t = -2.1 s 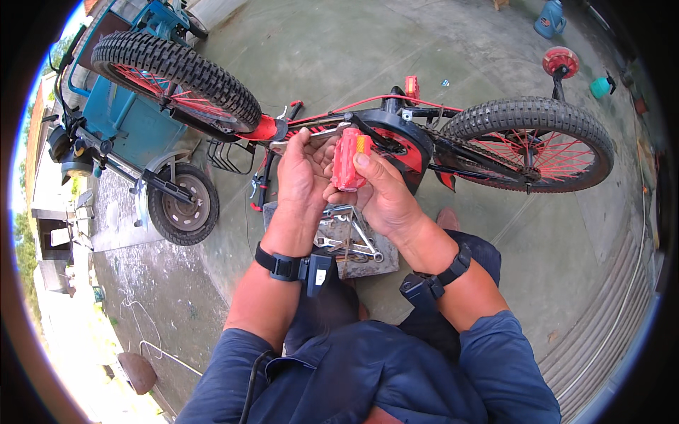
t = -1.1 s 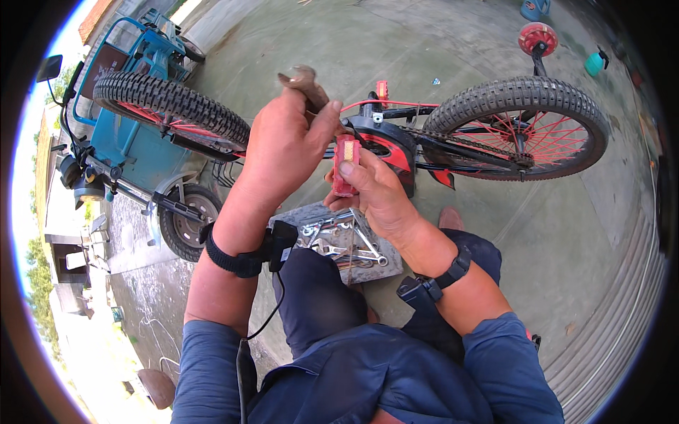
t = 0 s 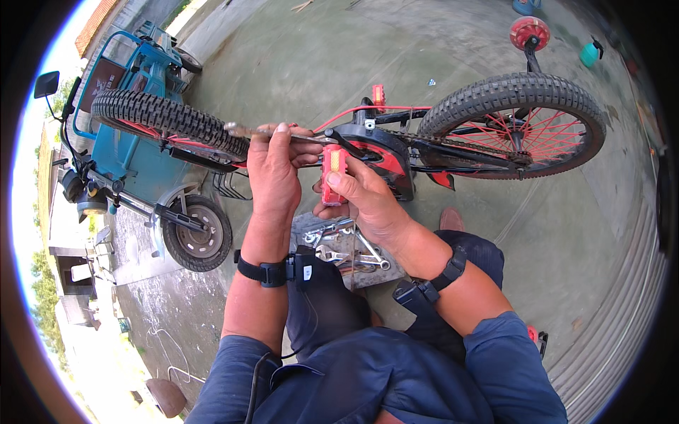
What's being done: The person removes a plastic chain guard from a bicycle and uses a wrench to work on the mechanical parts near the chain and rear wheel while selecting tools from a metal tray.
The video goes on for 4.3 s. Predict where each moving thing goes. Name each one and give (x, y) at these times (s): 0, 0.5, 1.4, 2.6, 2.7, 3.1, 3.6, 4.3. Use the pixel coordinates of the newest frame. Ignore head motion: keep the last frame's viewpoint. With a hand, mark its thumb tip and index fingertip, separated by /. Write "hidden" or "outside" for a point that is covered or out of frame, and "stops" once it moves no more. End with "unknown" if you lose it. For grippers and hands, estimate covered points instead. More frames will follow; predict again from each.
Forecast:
open-ended steel wrench: (280, 135) (281, 154) (325, 155) (391, 129) (374, 131) (325, 125) (295, 154) (301, 112)
red pedal with yellow reflector: (334, 175) (341, 176) (345, 177) (341, 187) (340, 186) (324, 181) (325, 178) (331, 175)
left hand: (285, 127)/(294, 129) (273, 145)/(281, 144) (315, 147)/(329, 144) (377, 142)/(376, 129) (369, 142)/(367, 130) (333, 131)/(323, 131) (287, 150)/(299, 148) (321, 118)/(307, 112)
right hand: (334, 173)/(321, 161) (343, 172)/(331, 156) (347, 176)/(337, 150) (335, 179)/(335, 162) (335, 179)/(334, 163) (318, 179)/(318, 167) (326, 178)/(318, 162) (327, 177)/(328, 163)

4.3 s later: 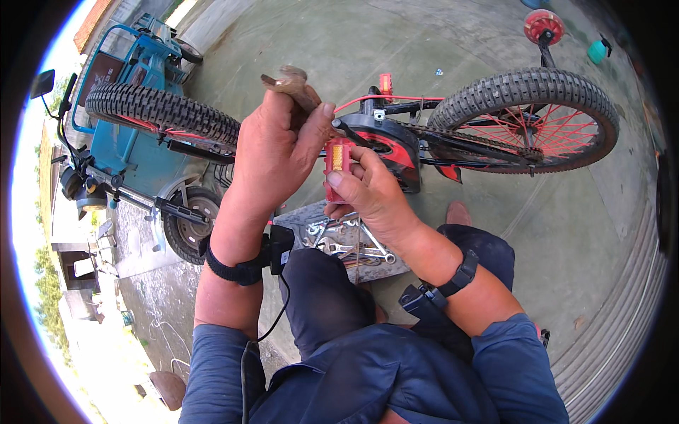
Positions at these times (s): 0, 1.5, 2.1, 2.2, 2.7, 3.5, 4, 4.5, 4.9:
open-ended steel wrench: (306, 101) (281, 140) (322, 101) (327, 100) (371, 102) (295, 146) (290, 106) (366, 116) (293, 146)
red pedal with yellow reflector: (338, 170) (337, 170) (336, 167) (337, 167) (342, 170) (333, 169) (332, 167) (345, 171) (323, 171)
left hand: (328, 108)/(312, 101) (267, 134)/(280, 136) (340, 107)/(316, 108) (347, 109)/(321, 109) (365, 117)/(347, 105) (281, 140)/(295, 137) (310, 108)/(303, 108) (360, 130)/(348, 120) (285, 141)/(302, 138)
right hand: (334, 173)/(335, 156) (335, 172)/(333, 155) (320, 178)/(339, 156) (319, 179)/(341, 155) (316, 179)/(346, 155) (328, 170)/(329, 154) (311, 181)/(344, 150) (302, 187)/(338, 153) (311, 179)/(329, 157)

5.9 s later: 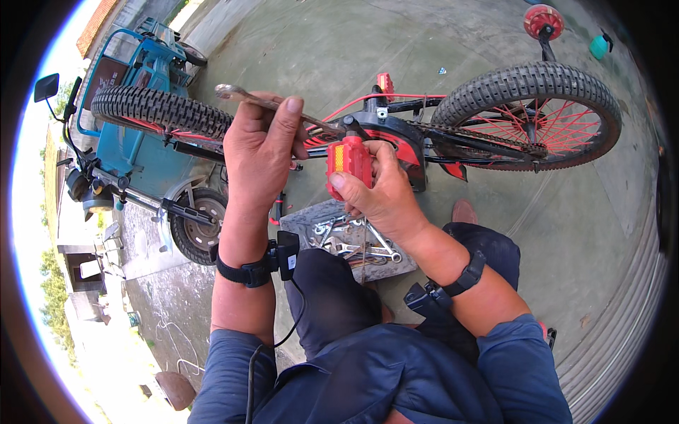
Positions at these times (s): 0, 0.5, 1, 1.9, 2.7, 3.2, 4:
open-ended steel wrench: (281, 108) (373, 103) (283, 137) (317, 108) (271, 126) (379, 134) (311, 156)
red pedal with yellow reflector: (349, 167) (362, 171) (338, 166) (339, 165) (330, 168) stops
left hand: (293, 99)/(291, 106) (382, 118)/(363, 109) (269, 124)/(285, 134) (340, 111)/(319, 118) (273, 111)/(277, 123) (381, 139)/(352, 128) (302, 146)/(322, 143)
right hand: (333, 178)/(356, 153) (327, 177)/(363, 146) (326, 173)/(346, 151) (313, 180)/(350, 148) (313, 176)/(341, 153) (304, 188)/(336, 146) (326, 172)/(336, 154)

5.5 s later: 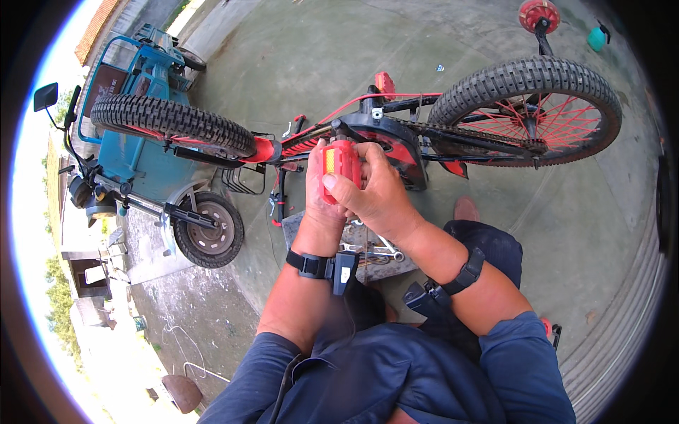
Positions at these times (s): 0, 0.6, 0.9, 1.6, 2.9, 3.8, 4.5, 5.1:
open-ended steel wrench: hidden (331, 109) (380, 105) (301, 173) (320, 136) (315, 135) (317, 148) (331, 156)
red pedal with yellow reflector: (339, 171) (347, 168) (359, 172) (347, 195) (426, 166) (461, 157) (419, 168) (419, 181)
black and red plastic chain guard: (395, 149) (395, 149) (395, 149) (395, 149) (370, 161) stops
left hand: (310, 142)/(338, 144) (359, 115)/(328, 125) (387, 121)/(353, 118) (300, 164)/(314, 169) (344, 141)/(331, 123) (337, 137)/(334, 125) (335, 143)/(334, 130) (344, 149)/(347, 145)
right hand: (328, 179)/(348, 153) (319, 183)/(358, 147) (316, 187)/(356, 143) (343, 216)/(350, 161) (423, 177)/(424, 134) (465, 162)/(456, 138) (413, 180)/(422, 142) (412, 192)/(428, 154)

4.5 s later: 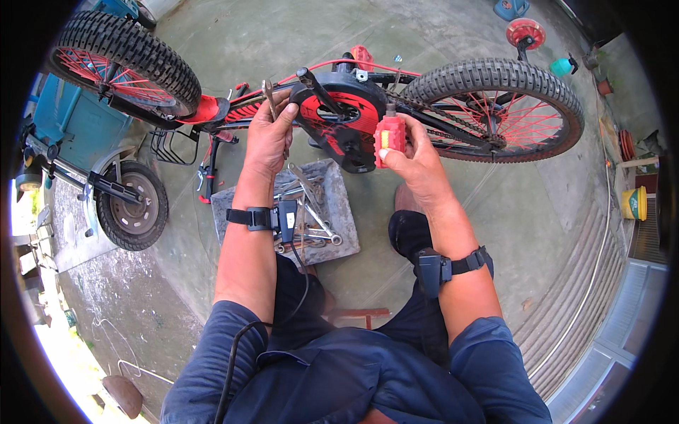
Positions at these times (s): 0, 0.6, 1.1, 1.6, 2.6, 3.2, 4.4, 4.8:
open-ended steel wrench: (273, 109) (284, 121) (286, 125) (292, 122) (261, 116) (203, 131) (332, 337) (360, 351)
red pedal with yellow reflector: (389, 141) (379, 150) (389, 138) (392, 144) (367, 145) (352, 154) (473, 313) (462, 313)
black and red plastic chain guard: (342, 121) (340, 126) (341, 129) (342, 135) (311, 127) (258, 140) (353, 320) (387, 331)
left hand: (295, 105)/(294, 93) (301, 114)/(303, 111) (298, 119)/(302, 118) (302, 116)/(307, 116) (265, 105)/(277, 105) (210, 117)/(219, 111) (324, 332)/(331, 332) (350, 353)/(359, 346)
right hand: (385, 151)/(393, 116) (381, 164)/(397, 129) (398, 150)/(401, 122) (404, 158)/(400, 128) (381, 165)/(371, 116) (374, 157)/(359, 103) (459, 304)/(470, 297) (501, 268)/(501, 258)

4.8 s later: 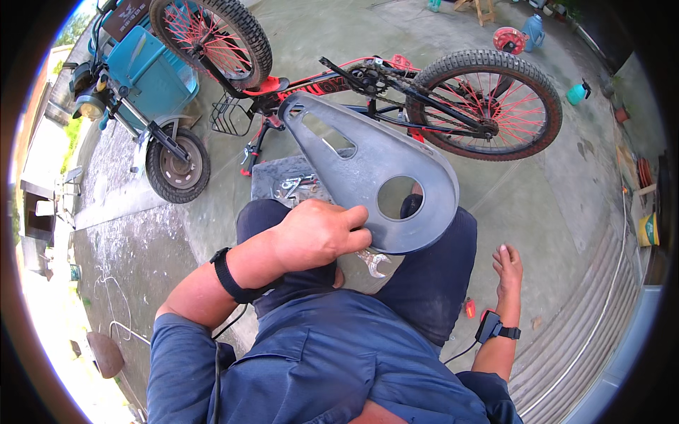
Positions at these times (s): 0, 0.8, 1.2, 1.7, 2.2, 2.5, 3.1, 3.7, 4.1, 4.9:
open-ended steel wrench: (355, 250) (355, 266) (314, 240) (304, 223) (309, 208) (315, 212) (315, 221) (365, 203) (376, 181) (383, 180)
black and red plastic chain guard: (373, 173) (408, 182) (441, 154) (549, 175) (547, 250) (526, 282) (553, 283) (541, 280) stops
black bicycle crank arm: (339, 71) (339, 71) (339, 71) (339, 71) (339, 71) (339, 71) (339, 71) (339, 71) (339, 71) (371, 107)
left hand: (346, 255)/(355, 238) (353, 257)/(381, 242) (326, 233)/(332, 209) (313, 218)/(312, 197) (310, 207)/(316, 192) (315, 209)/(324, 193) (321, 222)/(324, 199) (362, 213)/(361, 200) (344, 113)/(343, 99) (378, 144)/(372, 125)
right hand: (503, 247)/(505, 244) (491, 259)/(476, 230) (527, 269)/(511, 238) (550, 284)/(554, 256) (532, 300)/(534, 290) (516, 313)/(514, 307) (550, 311)/(538, 314) (396, 192)/(391, 181) (389, 166)/(388, 168) (391, 174)/(393, 175)

